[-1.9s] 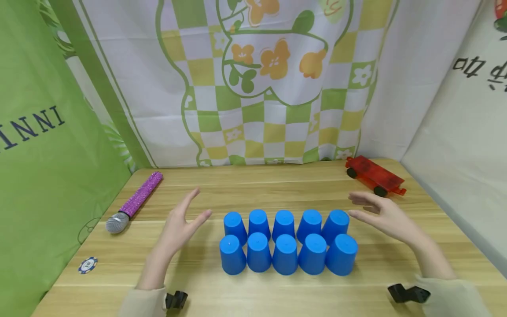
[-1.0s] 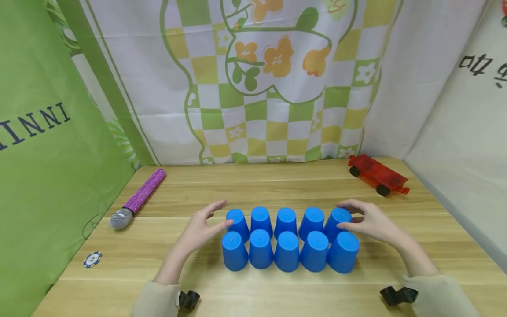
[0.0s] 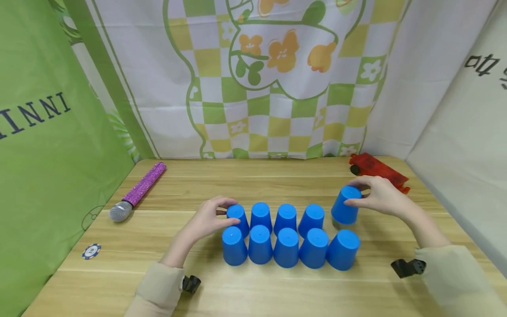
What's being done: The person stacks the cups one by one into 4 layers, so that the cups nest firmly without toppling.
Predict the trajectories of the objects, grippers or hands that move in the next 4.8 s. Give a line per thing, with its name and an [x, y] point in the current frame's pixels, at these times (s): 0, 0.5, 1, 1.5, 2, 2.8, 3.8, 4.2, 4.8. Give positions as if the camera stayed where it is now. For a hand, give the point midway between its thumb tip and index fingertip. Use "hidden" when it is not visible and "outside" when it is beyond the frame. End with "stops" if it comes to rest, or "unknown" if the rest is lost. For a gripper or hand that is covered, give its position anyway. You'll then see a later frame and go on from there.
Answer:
blue plastic cup: [346, 205] [328, 181] [303, 179] [298, 189] [297, 195] stops
blue plastic cup: [237, 217] [237, 218] [235, 217] [230, 217] [226, 210] [232, 194] [254, 179] [265, 187] [273, 196]
left hand: [243, 211] [243, 212] [241, 212] [234, 209] [231, 197] [236, 183] [260, 170] [271, 178] [280, 188]
right hand: [348, 194] [328, 172] [304, 169] [296, 181] [296, 187] [297, 191] [313, 177] [315, 199] [312, 211]

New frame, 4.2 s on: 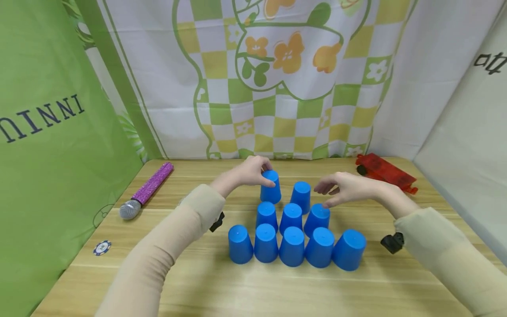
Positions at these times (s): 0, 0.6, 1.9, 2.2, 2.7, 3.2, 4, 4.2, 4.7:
blue plastic cup: [270, 187] [278, 195] stops
blue plastic cup: [318, 217] [317, 218] [326, 210] [330, 200] [327, 198] stops
left hand: [276, 178] [286, 187] [286, 187] [280, 178] [256, 172] [254, 188] [274, 209] [274, 210] [264, 200]
right hand: [321, 198] [318, 211] [330, 199] [333, 188] [329, 188] [325, 190] [325, 188] [328, 188] [344, 192]

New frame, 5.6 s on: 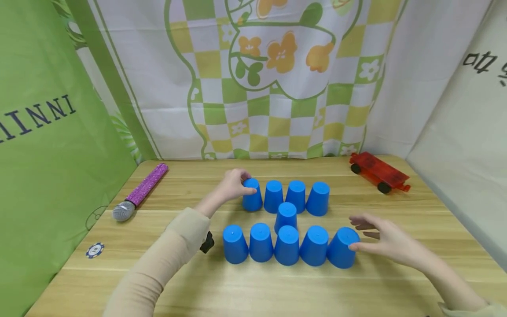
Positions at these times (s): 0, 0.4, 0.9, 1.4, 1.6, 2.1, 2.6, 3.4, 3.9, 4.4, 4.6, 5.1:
blue plastic cup: [343, 247] [342, 248] [343, 247] [353, 216] [353, 192] [330, 159] [314, 166] [312, 174] stops
blue plastic cup: [235, 244] [235, 244] [235, 244] [235, 244] [235, 244] [235, 244] [235, 244] [235, 242] [235, 241] [230, 199] [235, 184] [245, 162]
left hand: [257, 183] [258, 185] [258, 186] [254, 182] [247, 179] [230, 181] [233, 214] [242, 231] [240, 228] [235, 188] [238, 172] [249, 150]
right hand: [350, 231] [348, 238] [346, 238] [359, 209] [358, 183] [336, 148] [317, 155] [315, 165] [316, 165] [329, 166] [337, 180] [330, 213]

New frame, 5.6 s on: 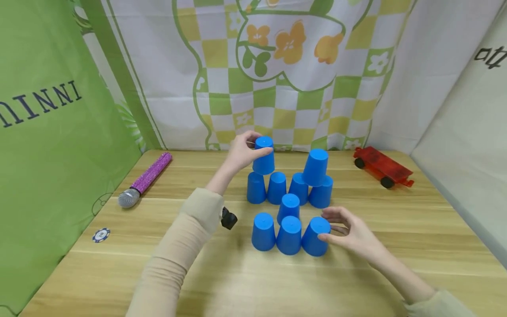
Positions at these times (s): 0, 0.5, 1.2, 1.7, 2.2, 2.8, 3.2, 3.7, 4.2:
blue plastic cup: [264, 155] [266, 163] stops
blue plastic cup: [316, 236] [317, 237] [317, 237] [337, 221] [369, 165] [316, 126] [294, 146] [291, 164] [291, 166]
left hand: [270, 144] [272, 152] [272, 154] [261, 157] [249, 182] [259, 218] [266, 227] [270, 225] [270, 226]
right hand: [323, 222] [321, 226] [321, 227] [345, 209] [379, 152] [320, 112] [295, 136] [291, 154] [292, 156]

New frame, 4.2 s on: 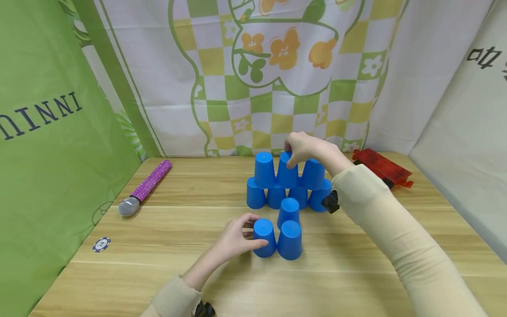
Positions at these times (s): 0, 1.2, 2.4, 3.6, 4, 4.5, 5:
blue plastic cup: [264, 238] [244, 202] [271, 140] [278, 141] stops
blue plastic cup: [290, 240] [290, 240] [290, 240] [294, 238] [318, 222] [350, 172] [329, 138]
left hand: [269, 230] [248, 192] [274, 129] [281, 131] [272, 135] [259, 158] [272, 185]
right hand: [290, 160] [315, 144] [298, 227] [297, 227] [323, 208] [356, 159] [336, 125]

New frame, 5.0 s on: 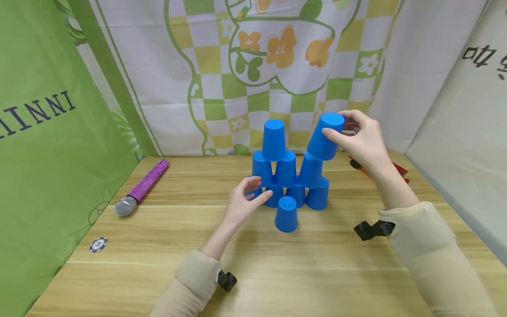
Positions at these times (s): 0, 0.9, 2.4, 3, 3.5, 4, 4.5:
blue plastic cup: [326, 137] [302, 138] stops
blue plastic cup: [286, 214] [287, 215] [277, 202] [256, 141] [258, 108] [275, 88] [287, 100]
left hand: [269, 184] [285, 199] [280, 193] [260, 131] [261, 95] [278, 76] [291, 87]
right hand: [332, 123] [308, 125] [307, 128] [329, 138] [334, 170] [326, 185] [324, 189]

